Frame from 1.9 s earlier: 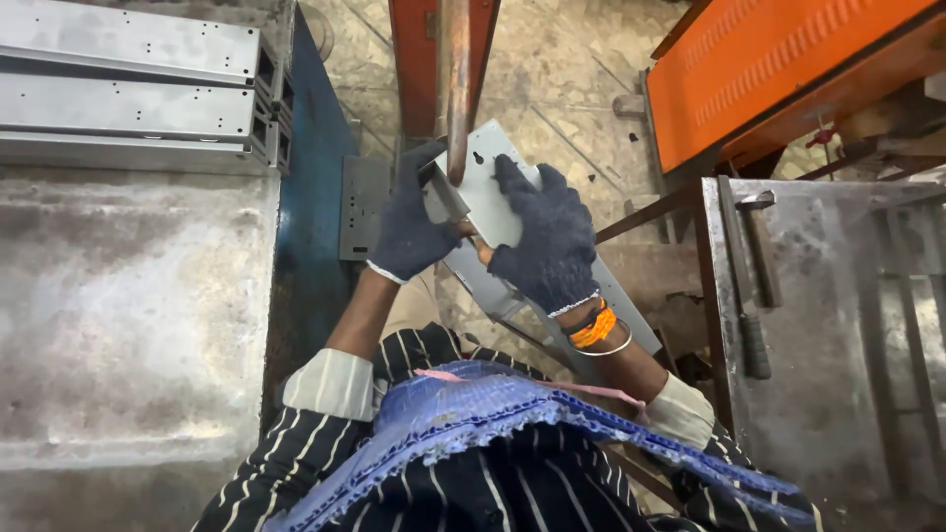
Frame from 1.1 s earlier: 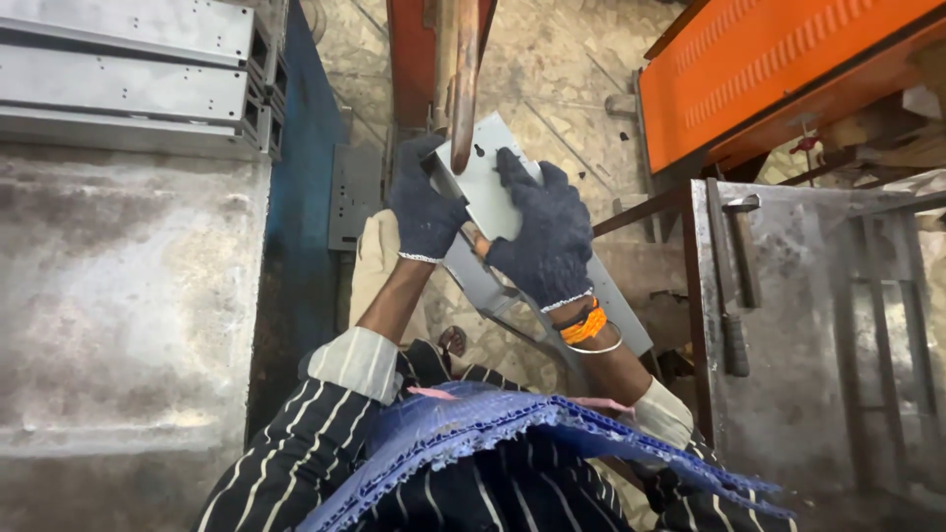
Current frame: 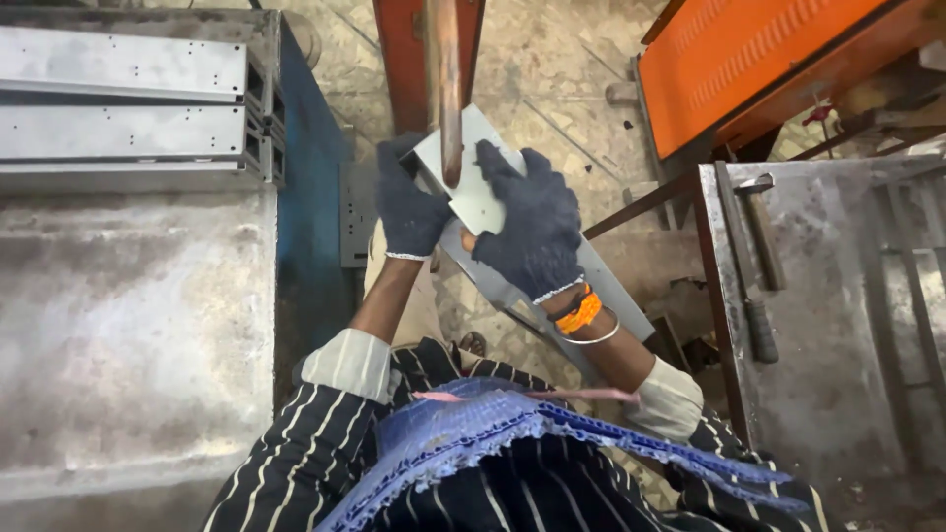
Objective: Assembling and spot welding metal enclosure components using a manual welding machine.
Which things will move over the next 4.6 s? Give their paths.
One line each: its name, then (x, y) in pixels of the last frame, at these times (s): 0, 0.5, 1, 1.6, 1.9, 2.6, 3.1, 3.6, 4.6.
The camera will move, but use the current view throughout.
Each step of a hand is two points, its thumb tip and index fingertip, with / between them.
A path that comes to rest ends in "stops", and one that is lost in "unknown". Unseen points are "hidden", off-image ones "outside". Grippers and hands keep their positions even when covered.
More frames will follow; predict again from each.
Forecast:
gray sheet-metal enclosure frame: (525, 244) (541, 236) (569, 215) (568, 222) (559, 234) (519, 258) (592, 315) (616, 395) (625, 371)
small flat metal strip: hidden hidden hidden hidden hidden hidden hidden (496, 276) (491, 255)
left hand: (471, 173)/(418, 143) (477, 198)/(439, 139) (497, 202)/(441, 160) (494, 220)/(437, 183) (494, 216)/(442, 170) (483, 222)/(464, 162) (525, 285)/(498, 219) (493, 310)/(508, 287) (471, 278)/(474, 277)
right hand: (468, 233)/(483, 145) (496, 226)/(500, 134) (519, 225)/(509, 144) (519, 237)/(506, 157) (510, 244)/(510, 162) (481, 247)/(556, 156) (532, 298)/(609, 199) (553, 363)/(618, 279) (775, 426)/(854, 315)

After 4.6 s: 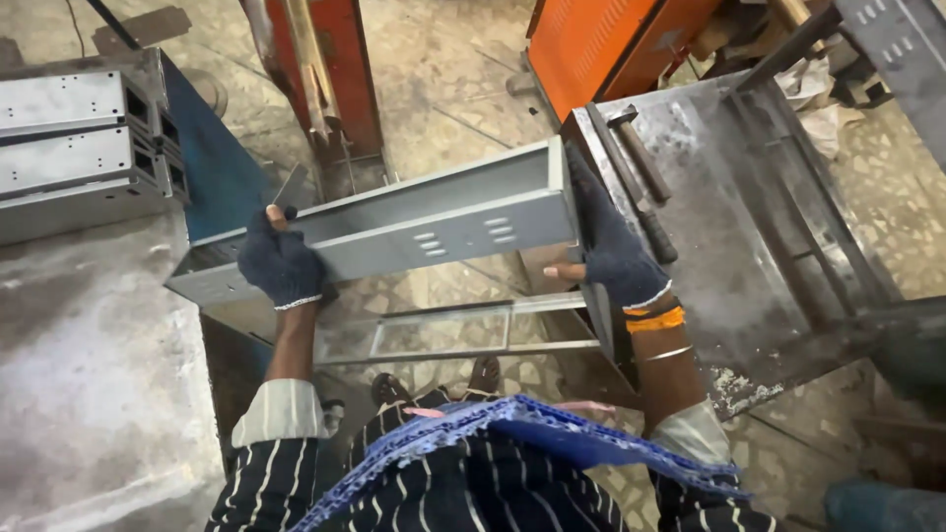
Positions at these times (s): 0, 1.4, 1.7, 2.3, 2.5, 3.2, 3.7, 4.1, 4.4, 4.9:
gray sheet-metal enclosure frame: (421, 259) (334, 251) (366, 251) (349, 247) (355, 261) (282, 301) (229, 258) (193, 215) (201, 189) (211, 172)
small flat metal strip: (291, 188) (385, 190) (313, 144) (220, 157) (239, 182) (261, 190) (184, 147) (169, 103) (174, 77) (178, 68)
left hand: (270, 207)/(287, 213) (374, 215)/(365, 216) (303, 166)/(302, 162) (165, 171)/(187, 193) (196, 192)/(207, 212) (236, 203)/(256, 215) (153, 159)/(180, 168) (137, 110)/(168, 131) (145, 85)/(174, 107) (148, 73)/(175, 97)
right hand: (544, 271)/(572, 159) (366, 269)/(370, 234) (377, 265)/(391, 241) (417, 259)/(445, 239) (427, 261)/(451, 241) (368, 228)/(362, 204) (278, 212)/(296, 126) (247, 183)/(266, 93) (240, 163)/(258, 73) (252, 147)/(271, 77)

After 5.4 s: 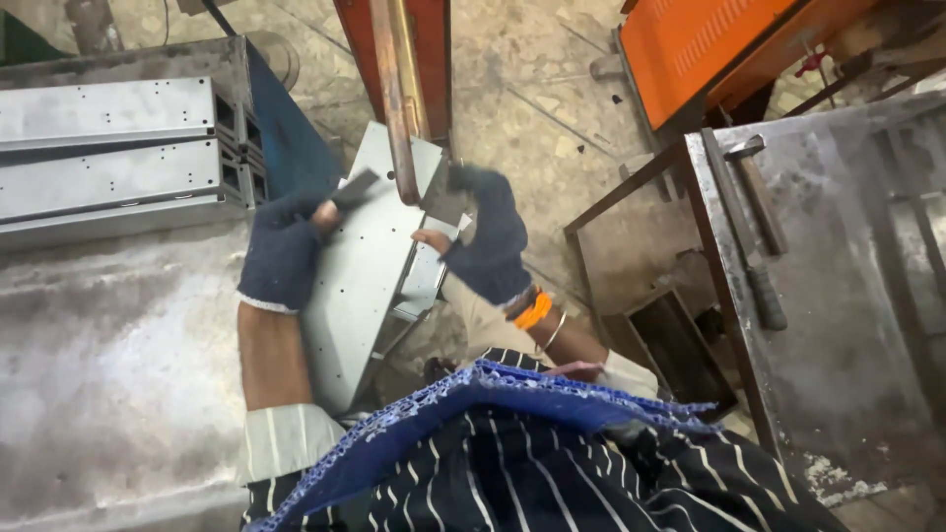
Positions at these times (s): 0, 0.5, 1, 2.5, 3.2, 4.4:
gray sheet-metal enclosure frame: (362, 266) (375, 265) (376, 264) (383, 261) (380, 270) (386, 289)
small flat metal strip: (353, 189) (422, 247) (469, 183) hidden hidden (450, 180)
left hand: (330, 206)/(339, 201) (378, 221)/(360, 168) (376, 189)/(358, 159) (386, 183)/(357, 162) (378, 191)/(364, 174) (389, 211)/(373, 194)
right hand: (409, 239)/(456, 167) (451, 251)/(439, 245) (486, 198)/(480, 176) (415, 208)/(449, 140) (418, 217)/(446, 154) (450, 198)/(441, 178)

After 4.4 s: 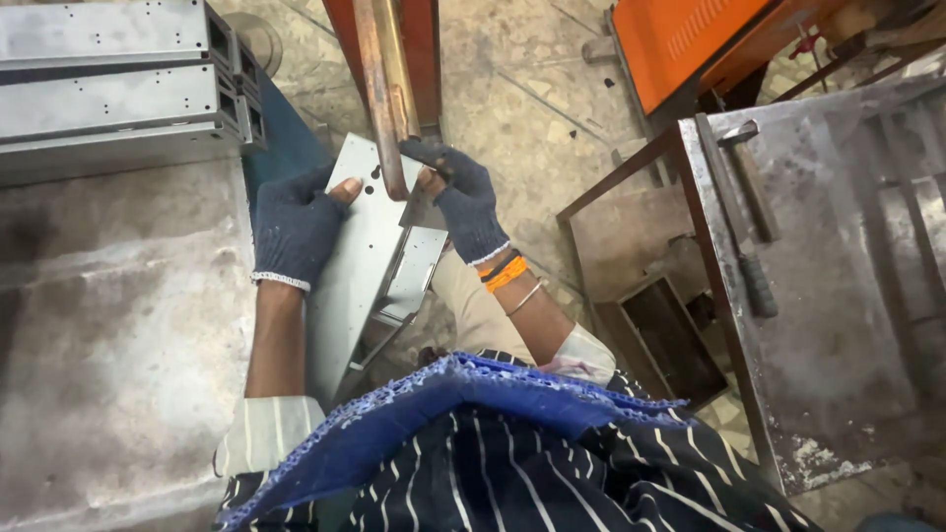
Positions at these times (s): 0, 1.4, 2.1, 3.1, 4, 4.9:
gray sheet-metal enclosure frame: (355, 266) (359, 259) (355, 263) (326, 230) (271, 239) (291, 322)
left hand: (356, 184)/(340, 168) (358, 173)/(346, 158) (355, 180)/(346, 167) (342, 134)/(316, 121) (355, 141)/(311, 147) (278, 164)/(301, 202)
right hand: (422, 172)/(413, 151) (421, 183)/(417, 140) (384, 206)/(409, 147) (397, 218)/(407, 136) (395, 248)/(411, 168) (425, 239)/(420, 212)

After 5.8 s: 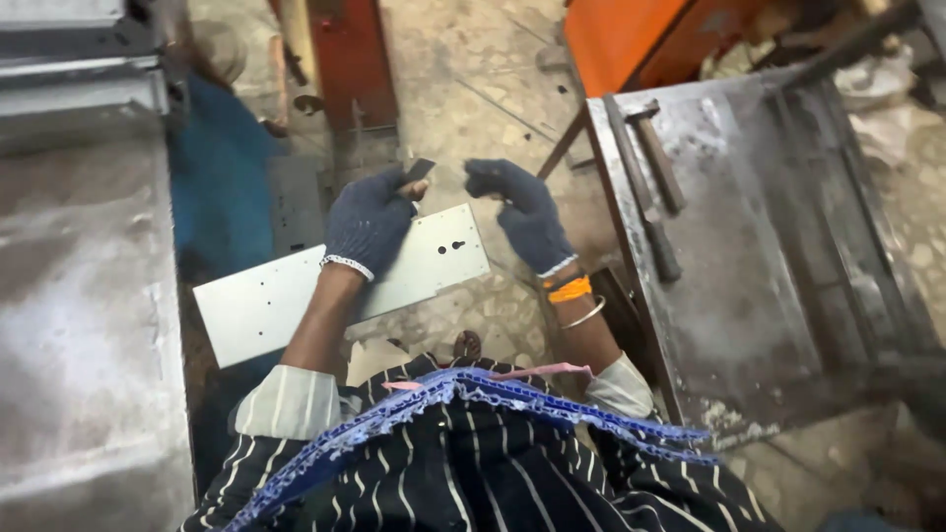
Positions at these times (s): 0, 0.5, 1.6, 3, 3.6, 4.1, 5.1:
gray sheet-metal enclosure frame: (343, 285) (442, 219) (724, 269) (848, 243) (832, 222) stops
small flat metal strip: (418, 171) (533, 112) (595, 135) (762, 158) (722, 179) (625, 168) hidden
long flat file with dark handle: (640, 189) (640, 189) (640, 189) (640, 189) (640, 189) (638, 189) (384, 137)
left hand: (419, 188)/(411, 188) (539, 133)/(520, 142) (629, 125)/(608, 125) (794, 161)/(765, 173) (748, 182)/(732, 191) (652, 168)/(640, 180) (208, 81)/(237, 99)
right hand: (494, 208)/(467, 176) (547, 288)/(566, 283) (815, 178)/(840, 195) (908, 114)/(942, 110) (785, 160)/(812, 147) (658, 240)/(668, 231) (476, 242)/(470, 198)

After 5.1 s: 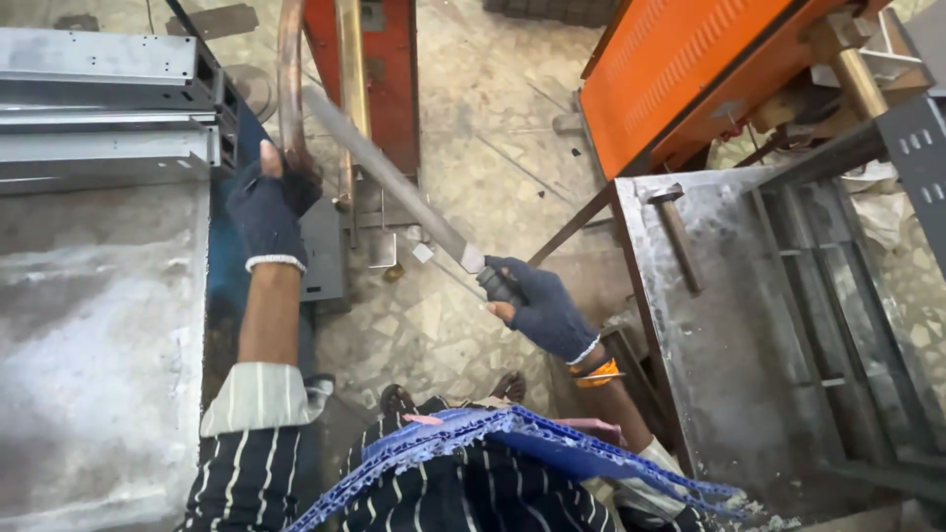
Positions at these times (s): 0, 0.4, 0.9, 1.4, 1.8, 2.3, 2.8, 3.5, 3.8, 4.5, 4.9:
long flat file with dark handle: (411, 199) (369, 208) (287, 186) (318, 196) (248, 199) (219, 218) (200, 200) (239, 191) (313, 195) (316, 272) (461, 262)
left hand: (262, 147)/(285, 162) (283, 147)/(284, 152) (189, 153)/(193, 159) (216, 181)/(221, 191) (124, 177)/(129, 181) (84, 193)/(97, 223) (78, 183)/(102, 198) (117, 178)/(142, 189) (198, 194)/(214, 196) (256, 237)/(271, 244) (390, 253)/(395, 254)
right hand: (491, 306)/(487, 263) (488, 293)/(477, 254) (401, 226)/(402, 196) (441, 217)/(436, 188) (375, 229)/(373, 196) (345, 250)/(337, 213) (322, 221)/(319, 187) (366, 214)/(367, 177) (424, 207)/(425, 170) (380, 316)/(388, 283) (497, 325)/(520, 306)

